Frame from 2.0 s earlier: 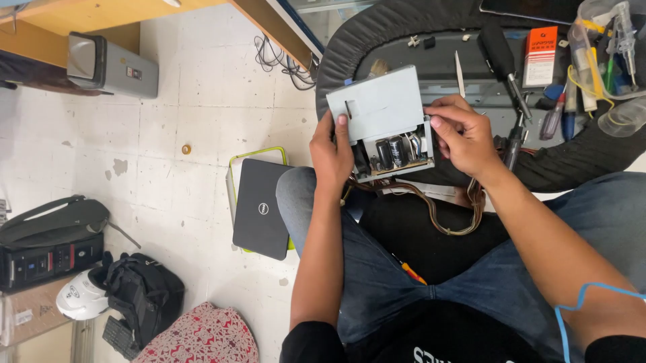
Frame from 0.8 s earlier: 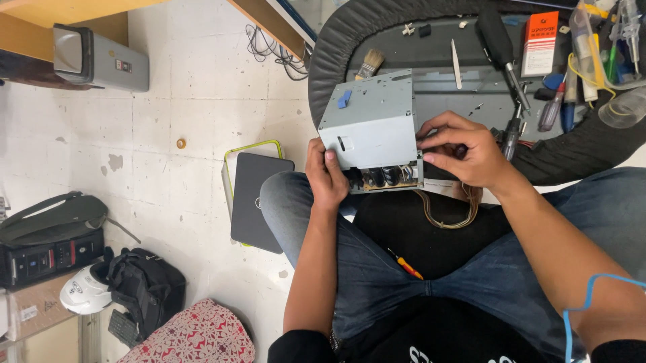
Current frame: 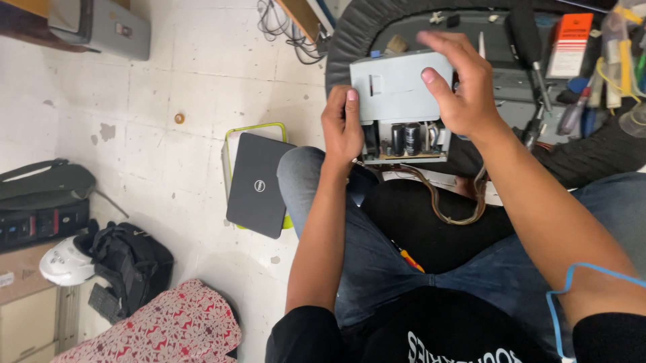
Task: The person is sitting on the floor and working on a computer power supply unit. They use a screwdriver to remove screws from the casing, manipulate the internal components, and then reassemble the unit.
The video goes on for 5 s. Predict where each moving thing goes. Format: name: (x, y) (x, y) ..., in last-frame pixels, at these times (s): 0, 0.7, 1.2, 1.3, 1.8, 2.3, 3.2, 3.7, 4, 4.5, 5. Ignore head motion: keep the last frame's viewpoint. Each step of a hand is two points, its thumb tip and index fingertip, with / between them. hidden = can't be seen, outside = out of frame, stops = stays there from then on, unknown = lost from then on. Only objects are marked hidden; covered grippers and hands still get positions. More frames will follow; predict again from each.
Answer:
grey metal computer power supply unit with cables: (402, 106) (405, 109) (407, 108) (408, 108) (405, 110) (401, 106) (406, 93) (411, 94) (421, 95) (419, 102) (423, 102)
left hand: (347, 94)/(357, 104) (329, 84)/(362, 56) (338, 79)/(361, 58) (340, 79)/(360, 56) (359, 120)/(372, 98) (358, 130)/(361, 108) (355, 101)/(362, 84) (353, 95)/(363, 77) (366, 87)/(376, 71) (359, 94)/(371, 75) (367, 93)/(380, 82)
right hand: (432, 69)/(430, 34) (471, 72)/(435, 56) (422, 71)/(435, 51) (426, 58)/(438, 48) (452, 50)/(450, 49) (450, 43)/(447, 44) (469, 34)/(447, 37) (458, 79)/(463, 41) (465, 88)/(478, 49) (459, 95)/(472, 55) (456, 102)/(475, 60)

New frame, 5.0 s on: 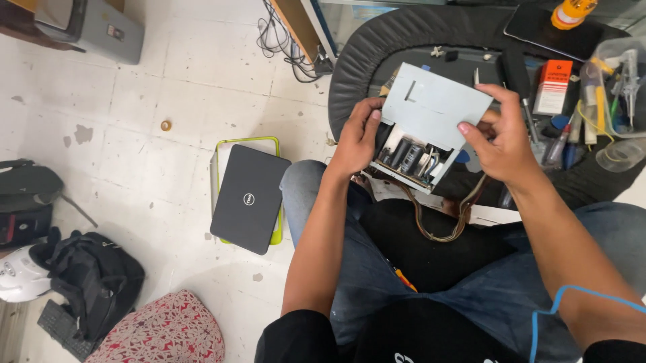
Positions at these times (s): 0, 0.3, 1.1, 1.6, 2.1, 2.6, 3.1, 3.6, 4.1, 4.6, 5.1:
left hand: (377, 112)/(389, 103) (377, 110)/(387, 99) (375, 110)/(387, 100) (477, 165)/(446, 154) (460, 152)/(446, 152) (458, 153)/(446, 155) (465, 147)/(447, 153) (451, 150)/(442, 163) stops
right hand: (461, 127)/(479, 90) (454, 134)/(478, 89) (455, 126)/(473, 85) (456, 121)/(474, 78) (455, 128)/(473, 83) (455, 129)/(474, 85) (455, 135)/(478, 86) (451, 139)/(477, 87) (431, 98)/(460, 83) (438, 97)/(463, 85) (446, 95)/(465, 87)

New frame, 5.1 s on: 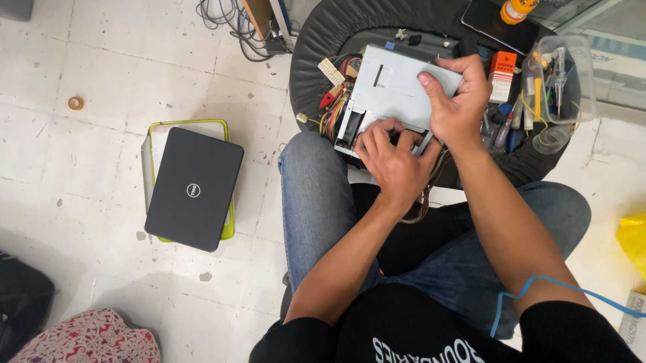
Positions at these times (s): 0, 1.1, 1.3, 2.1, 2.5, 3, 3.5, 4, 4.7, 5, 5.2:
grey metal computer power supply unit with cables: (399, 102) (407, 99) (406, 104) (414, 100) (411, 102) (413, 100) (412, 100) (416, 101) (419, 101) (420, 102) (412, 103)
left hand: (429, 130)/(416, 141) (428, 146)/(421, 141) (423, 155)/(419, 148) (413, 146)/(383, 139) (404, 149)/(379, 147) (413, 144)/(390, 148) (408, 145)/(388, 149) (424, 164)/(400, 146) (423, 164)/(394, 144) (401, 133)/(335, 137) (405, 127)/(327, 128)
right hand: (424, 73)/(442, 66) (434, 129)/(473, 62) (437, 125)/(472, 94) (430, 138)/(424, 141) (423, 141)/(425, 150) (423, 141)/(426, 146) (419, 143)/(424, 148) (415, 120)/(435, 137) (418, 114)/(436, 134) (426, 115)/(443, 131) (423, 128)/(444, 142)

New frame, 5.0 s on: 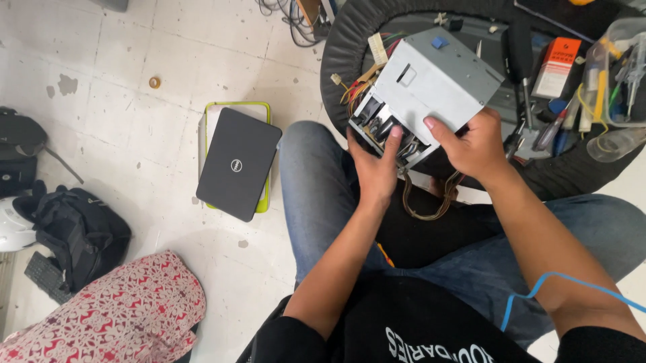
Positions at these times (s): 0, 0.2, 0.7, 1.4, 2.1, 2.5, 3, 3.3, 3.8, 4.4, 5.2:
grey metal computer power supply unit with cables: (428, 96) (420, 96) (410, 107) (429, 91) (429, 83) (431, 84) (433, 82) (428, 80) (423, 76) (420, 76) (423, 81)
left hand: (402, 127)/(346, 127) (407, 121)/(340, 117) (372, 144)/(332, 137) (412, 143)/(364, 103) (401, 133)/(386, 116) (402, 135)/(385, 120) (409, 138)/(375, 112) (460, 121)/(490, 81) (457, 99)/(485, 65) (451, 107)/(484, 61) (467, 111)/(485, 79)
right hand: (431, 110)/(451, 128) (428, 123)/(451, 139) (415, 179)/(442, 162) (449, 145)/(458, 143) (464, 138)/(471, 140) (461, 140)/(473, 143) (445, 150)/(482, 100) (452, 137)/(467, 133) (448, 129)/(467, 120) (449, 126)/(464, 115) (452, 128)/(462, 124)

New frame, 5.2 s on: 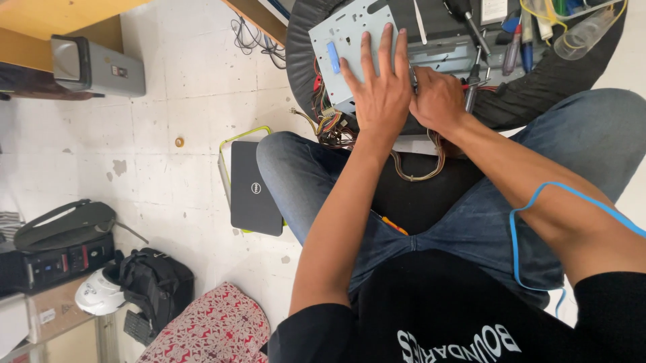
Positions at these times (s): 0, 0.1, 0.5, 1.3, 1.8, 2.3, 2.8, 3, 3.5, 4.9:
grey metal computer power supply unit with cables: (359, 54) (360, 54) (359, 54) (356, 48) (353, 54) (358, 54) (359, 56) (358, 53) (372, 54) (378, 98)
left hand: (400, 64)/(400, 30) (396, 63)/(400, 31) (399, 61)/(401, 32) (402, 92)/(389, 50) (342, 71)/(317, 60) (346, 65)/(321, 56) (385, 119)/(318, 114) (392, 102)/(320, 101) (363, 128)/(331, 106) (332, 115)/(322, 84)
right hand: (410, 87)/(417, 80) (412, 87)/(418, 81) (408, 85)/(416, 80) (418, 90)/(411, 66) (388, 54)/(386, 64) (388, 58)/(391, 73) (389, 56)/(401, 64) (389, 54)/(389, 76) (408, 44)/(414, 65) (413, 63)/(426, 47)

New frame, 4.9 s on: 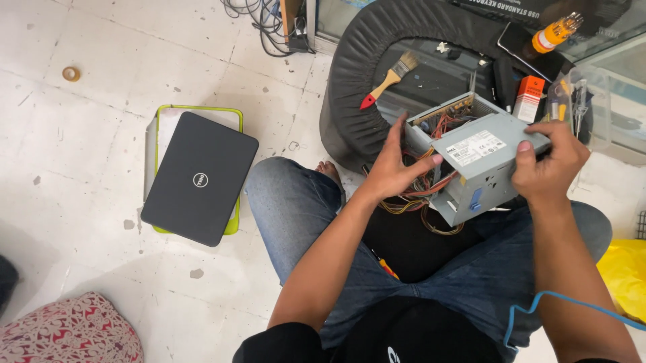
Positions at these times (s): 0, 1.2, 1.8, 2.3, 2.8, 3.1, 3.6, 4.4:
grey metal computer power supply unit with cables: (474, 156) (489, 156) (487, 151) (487, 155) (499, 154) (498, 158) (495, 157) (487, 160)
left hand: (438, 157)/(404, 113) (485, 161)/(430, 112) (493, 209)/(429, 113) (488, 207)/(446, 119) (491, 210)/(444, 119) (489, 199)/(438, 114) (488, 202)/(441, 117) (483, 204)/(429, 125)
right hand: (525, 141)/(528, 131) (531, 144)/(511, 123) (536, 130)/(506, 127) (541, 133)/(512, 126) (573, 136)/(598, 108) (582, 140)/(586, 128) (531, 169)/(531, 150) (469, 141)/(440, 142)

